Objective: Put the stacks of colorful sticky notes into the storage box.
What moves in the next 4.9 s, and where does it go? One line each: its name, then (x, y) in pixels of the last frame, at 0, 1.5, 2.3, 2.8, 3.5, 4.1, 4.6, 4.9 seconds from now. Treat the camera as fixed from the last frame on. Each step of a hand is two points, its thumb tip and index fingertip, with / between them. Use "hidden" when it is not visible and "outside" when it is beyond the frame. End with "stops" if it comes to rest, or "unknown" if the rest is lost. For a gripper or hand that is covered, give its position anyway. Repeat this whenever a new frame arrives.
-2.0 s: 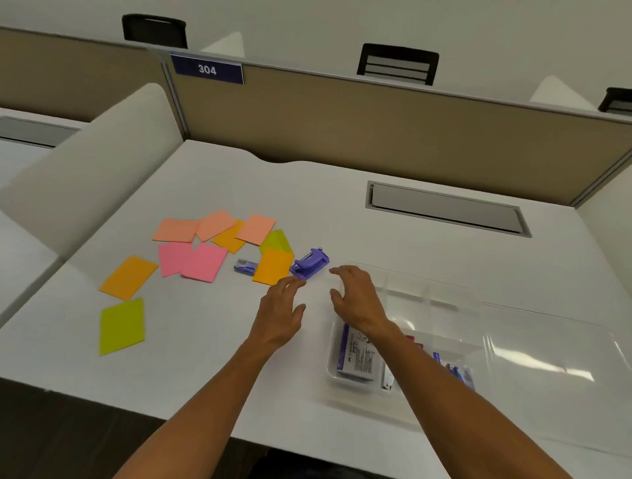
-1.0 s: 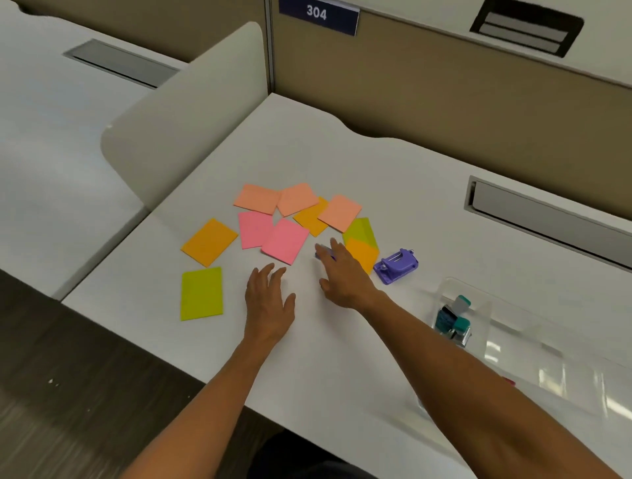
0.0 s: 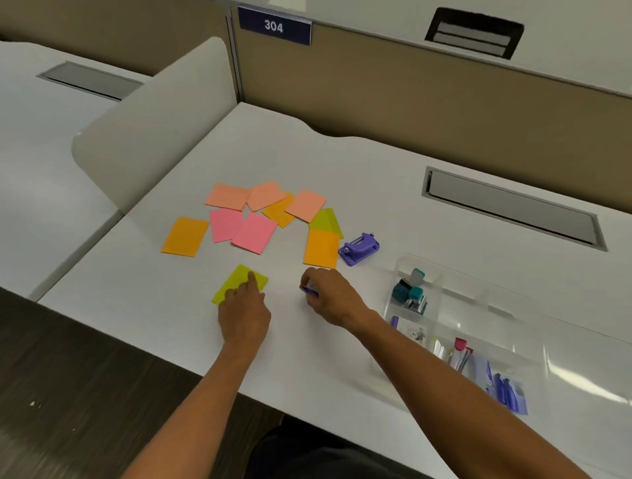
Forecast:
small blue staple box: (309, 289) (491, 370) hidden hidden hidden hidden hidden hidden
lime green sticky note pad: (238, 282) (350, 318) (405, 299) (465, 310) (468, 302) (450, 312) stops
left hand: (260, 296)/(246, 275) (365, 328)/(334, 299) (402, 288)/(399, 276) (426, 311)/(431, 292) (397, 370)/(398, 354) (353, 308)/(351, 289) (258, 267)/(251, 251) (211, 247)/(186, 227)
right hand: (309, 296)/(304, 284) (486, 364)/(500, 348) (439, 320)/(441, 309) (480, 321)/(481, 309) (491, 322)/(488, 306) (447, 288)/(451, 267) (325, 264)/(331, 239) (308, 258)/(318, 232)

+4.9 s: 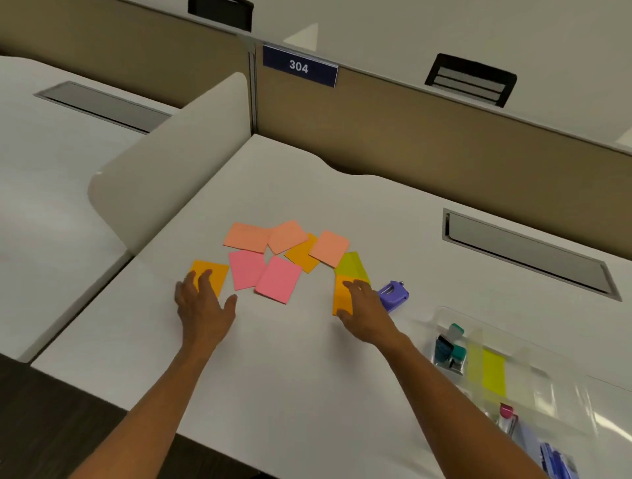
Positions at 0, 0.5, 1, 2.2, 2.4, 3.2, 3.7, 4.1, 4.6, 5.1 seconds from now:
orange sticky note pad: (208, 277) (215, 274) (222, 285) (268, 325) (307, 324) (482, 356) (497, 367) stops
orange sticky note pad: (346, 294) (346, 298) (342, 312) (348, 347) (383, 345) (546, 370) (522, 375) (527, 382) (533, 391) hidden
lime green sticky note pad: (351, 265) (348, 265) (334, 276) (345, 372) (376, 370) (509, 375) (517, 358) hidden hidden hidden
left hand: (233, 298)/(206, 274) (226, 292)/(204, 265) (237, 296)/(199, 271) (266, 318)/(248, 305) (304, 317)/(293, 297) (489, 349)/(493, 335) (507, 362)/(513, 348) (509, 364)/(514, 351) (511, 362)/(515, 350) (507, 363)/(508, 338)
right hand: (338, 311)/(346, 281) (345, 303)/(354, 263) (334, 321)/(340, 272) (354, 343)/(354, 319) (386, 339)/(390, 313) (546, 365)/(556, 340) (525, 374)/(540, 331) (519, 372)/(538, 325) (544, 384)/(544, 348) (570, 400)/(580, 372)

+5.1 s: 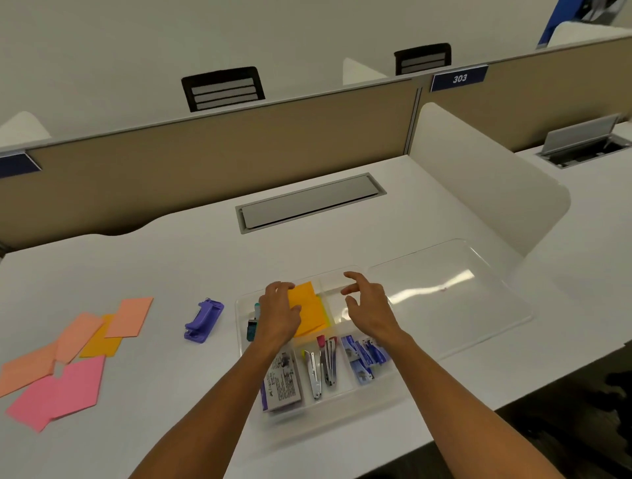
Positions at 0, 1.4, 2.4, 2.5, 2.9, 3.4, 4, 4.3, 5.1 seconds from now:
pink sticky note pads: (59, 392) (59, 392) (54, 393) (57, 391) (83, 384) (82, 387) (84, 389) (112, 363) (212, 322)
peach sticky note pad: (129, 317) (129, 317) (117, 322) (112, 328) (120, 345) (129, 350) (137, 350) (179, 331) (309, 301)
orange sticky note pad: (102, 340) (102, 340) (102, 340) (97, 345) (104, 348) (111, 347) (130, 330) (172, 308) (295, 288)
left hand: (299, 305)/(292, 285) (77, 396)/(33, 399) (74, 395)/(17, 401) (75, 398)/(22, 394) (76, 407)/(57, 387) (81, 399)/(70, 402) (69, 399)/(76, 393) (100, 373)/(104, 363) (200, 325)/(199, 315)
right hand: (348, 299)/(342, 275) (141, 349)/(142, 315) (102, 352)/(122, 301) (103, 355)/(115, 304) (113, 372)/(121, 322) (112, 368)/(130, 327) (144, 330)/(152, 329) (193, 308)/(197, 303) (309, 288)/(307, 271)

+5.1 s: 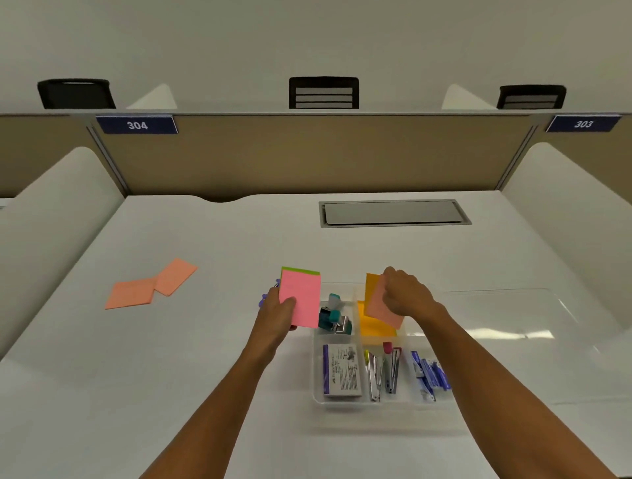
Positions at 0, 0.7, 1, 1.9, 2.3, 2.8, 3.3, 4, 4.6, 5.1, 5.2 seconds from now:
pink sticky note pads: (300, 297) (343, 304) (366, 313) (377, 317) stops
peach sticky note pad: (385, 305) (384, 320) (384, 320) hidden hidden hidden hidden hidden hidden hidden hidden
left hand: (291, 297)/(290, 288) (340, 303)/(336, 297) (362, 316)/(363, 315) (362, 307)/(366, 310) (370, 312)/(366, 300) (376, 331)/(373, 314) (383, 341)/(373, 332) (376, 321)/(369, 309) (248, 295)/(244, 289) (150, 320)/(136, 310) (145, 322)/(121, 306)
right hand: (387, 293)/(387, 278) (385, 298)/(376, 276) (396, 292)/(395, 277) (419, 280)/(422, 268) (411, 282)/(419, 266) (408, 280)/(418, 263) (403, 284)/(411, 268) (379, 288)/(383, 270) (292, 287)/(296, 266) (214, 297)/(218, 277) (202, 301)/(208, 280)

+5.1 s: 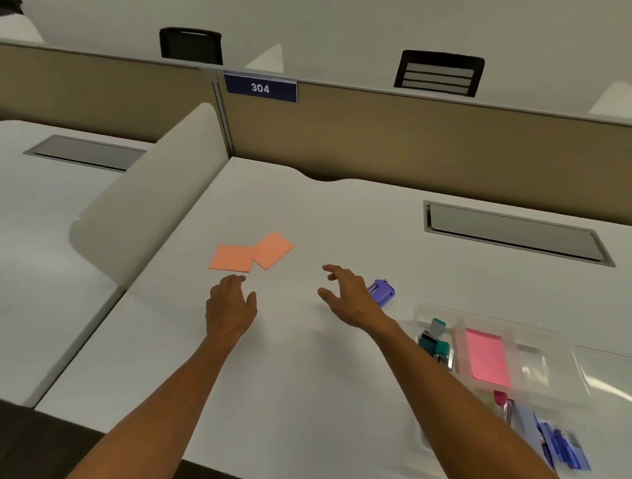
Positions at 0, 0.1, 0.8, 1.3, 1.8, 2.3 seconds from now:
peach sticky note pad: (232, 258) (232, 258) (232, 258) (232, 270) (245, 285) (263, 292)
peach sticky note pad: (273, 250) (273, 250) (273, 250) (273, 266) (293, 293) (315, 308)
left hand: (253, 293)/(240, 279) (247, 293)/(227, 272) (257, 287)/(236, 263) (237, 280)/(229, 282) (248, 296)/(214, 275) (256, 295)/(248, 290)
right hand: (320, 289)/(325, 267) (306, 289)/(313, 267) (263, 264)/(291, 238) (265, 278)/(296, 257) (288, 311)/(314, 293) (328, 305)/(327, 304)

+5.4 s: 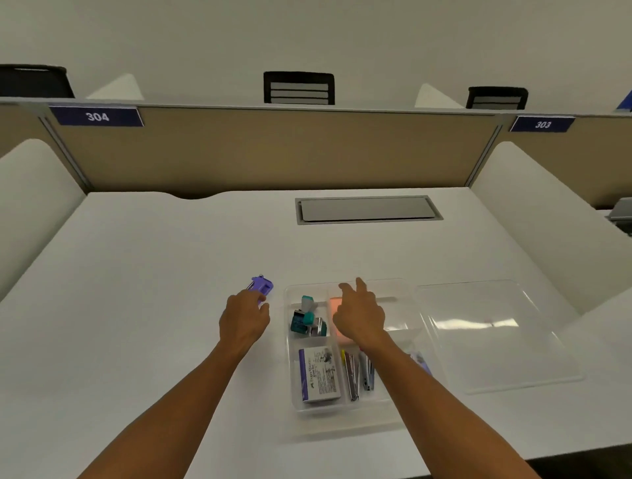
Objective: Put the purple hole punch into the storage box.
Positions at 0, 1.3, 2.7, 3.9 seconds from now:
purple hole punch: (260, 286) (247, 298) (395, 289) (386, 313)
left hand: (266, 304)/(259, 298) (269, 346)/(241, 327) (269, 351)/(242, 331) (269, 351)/(242, 332)
right hand: (342, 312)/(342, 285) (259, 305)/(251, 283) (392, 283)/(399, 286) (404, 297)/(415, 297)

